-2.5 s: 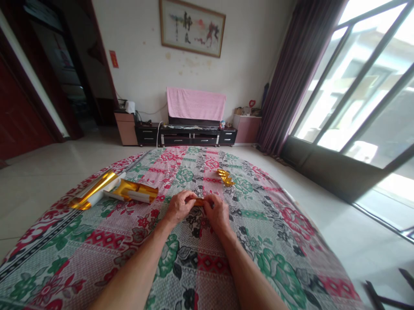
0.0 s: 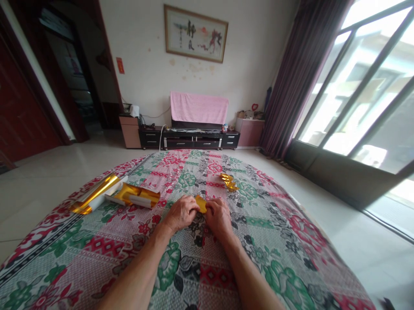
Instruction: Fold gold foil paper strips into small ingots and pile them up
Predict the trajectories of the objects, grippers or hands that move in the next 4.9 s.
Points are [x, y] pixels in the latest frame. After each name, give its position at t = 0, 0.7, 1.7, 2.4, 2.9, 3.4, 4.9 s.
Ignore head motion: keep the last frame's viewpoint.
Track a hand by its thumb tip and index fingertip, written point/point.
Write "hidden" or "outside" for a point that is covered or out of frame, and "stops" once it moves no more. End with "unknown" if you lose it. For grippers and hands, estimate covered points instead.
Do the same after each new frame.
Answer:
left hand: [195, 210]/[200, 212] [199, 210]/[201, 212] [192, 203]/[193, 208] [191, 205]/[190, 206] [189, 203]/[190, 206] [190, 203]/[189, 206] [190, 203]/[189, 203]

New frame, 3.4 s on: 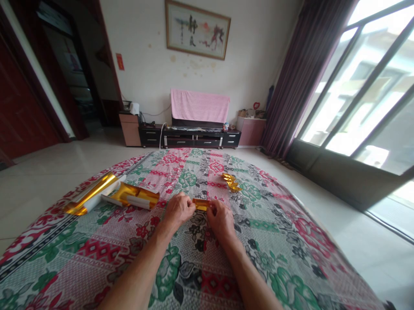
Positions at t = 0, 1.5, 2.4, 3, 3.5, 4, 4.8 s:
right hand: [212, 208]/[209, 206] [209, 208]/[208, 210] [207, 209]/[205, 211] [207, 209]/[204, 211] [206, 210]/[203, 213] [207, 209]/[205, 214] [213, 210]/[208, 205]

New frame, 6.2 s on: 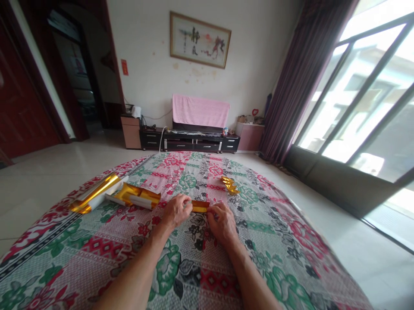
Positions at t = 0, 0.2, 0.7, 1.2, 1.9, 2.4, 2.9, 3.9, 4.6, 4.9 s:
left hand: [188, 204]/[191, 202] [191, 204]/[192, 203] [193, 204]/[196, 205] [194, 197]/[195, 195] [193, 204]/[196, 205] [191, 200]/[195, 192] [202, 199]/[202, 201] [201, 203]/[199, 205] [200, 204]/[198, 206] [201, 201]/[200, 205]
right hand: [211, 212]/[207, 211] [212, 212]/[210, 208] [211, 214]/[210, 202] [219, 198]/[214, 198] [211, 205]/[206, 201] [208, 205]/[204, 200] [207, 205]/[203, 199] [208, 205]/[209, 204] [205, 206]/[205, 204] [205, 206]/[205, 203]

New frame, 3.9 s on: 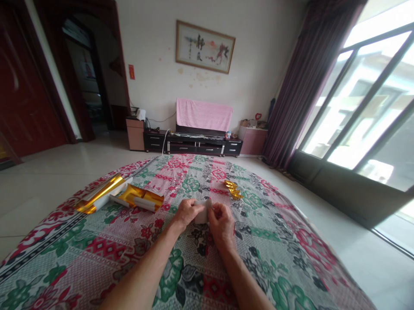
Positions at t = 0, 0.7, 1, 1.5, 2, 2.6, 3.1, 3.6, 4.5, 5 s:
left hand: [204, 207]/[202, 209] [203, 208]/[201, 210] [204, 205]/[203, 209] [203, 208]/[206, 200] [201, 209]/[206, 201] [202, 213]/[206, 214] [202, 213]/[205, 213] [204, 214]/[204, 213] [200, 219]/[202, 217] [200, 219]/[201, 218]
right hand: [211, 209]/[212, 208] [209, 211]/[208, 208] [208, 210]/[208, 207] [209, 214]/[206, 211] [209, 215]/[206, 218] [209, 215]/[205, 218] [207, 216]/[201, 216] [207, 219]/[200, 221] [207, 219]/[203, 224] [206, 224]/[201, 226]

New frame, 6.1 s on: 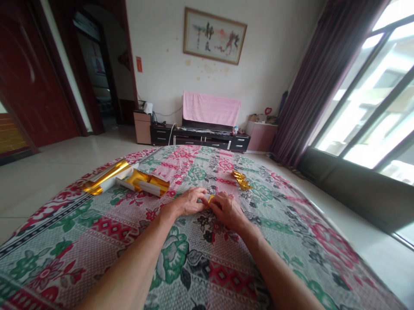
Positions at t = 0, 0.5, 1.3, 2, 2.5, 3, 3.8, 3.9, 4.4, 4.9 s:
left hand: [205, 206]/[207, 206] [202, 206]/[207, 205] [201, 206]/[206, 207] [201, 206]/[206, 209] [206, 207]/[206, 209] [204, 207]/[206, 210] [207, 207]/[206, 207] [206, 206]/[207, 205] [204, 206]/[209, 207] [204, 207]/[211, 190]
right hand: [210, 203]/[212, 209] [209, 203]/[211, 208] [211, 204]/[212, 207] [211, 204]/[212, 207] [213, 203]/[212, 205] [214, 203]/[211, 206] [216, 204]/[210, 195] [215, 204]/[210, 196] [216, 201]/[213, 194] [217, 201]/[214, 188]

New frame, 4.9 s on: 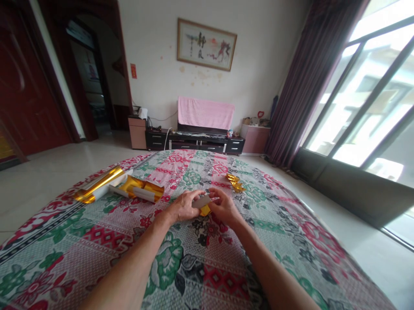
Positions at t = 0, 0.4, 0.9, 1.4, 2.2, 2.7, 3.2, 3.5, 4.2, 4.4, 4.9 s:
left hand: [198, 211]/[205, 193] [198, 205]/[202, 187] [200, 197]/[198, 180] [202, 199]/[203, 202] [200, 201]/[203, 203] [200, 204]/[203, 203] [200, 204]/[203, 204] [200, 204]/[203, 204] [200, 204]/[203, 204] [202, 204]/[203, 204] [204, 207]/[203, 205]
right hand: [211, 204]/[208, 191] [212, 203]/[209, 190] [208, 206]/[206, 191] [210, 205]/[206, 197] [207, 207]/[202, 205] [210, 210]/[204, 207] [215, 216]/[204, 217] [216, 219]/[208, 219] [212, 215]/[209, 219] [213, 213]/[211, 217] [211, 207]/[212, 211]

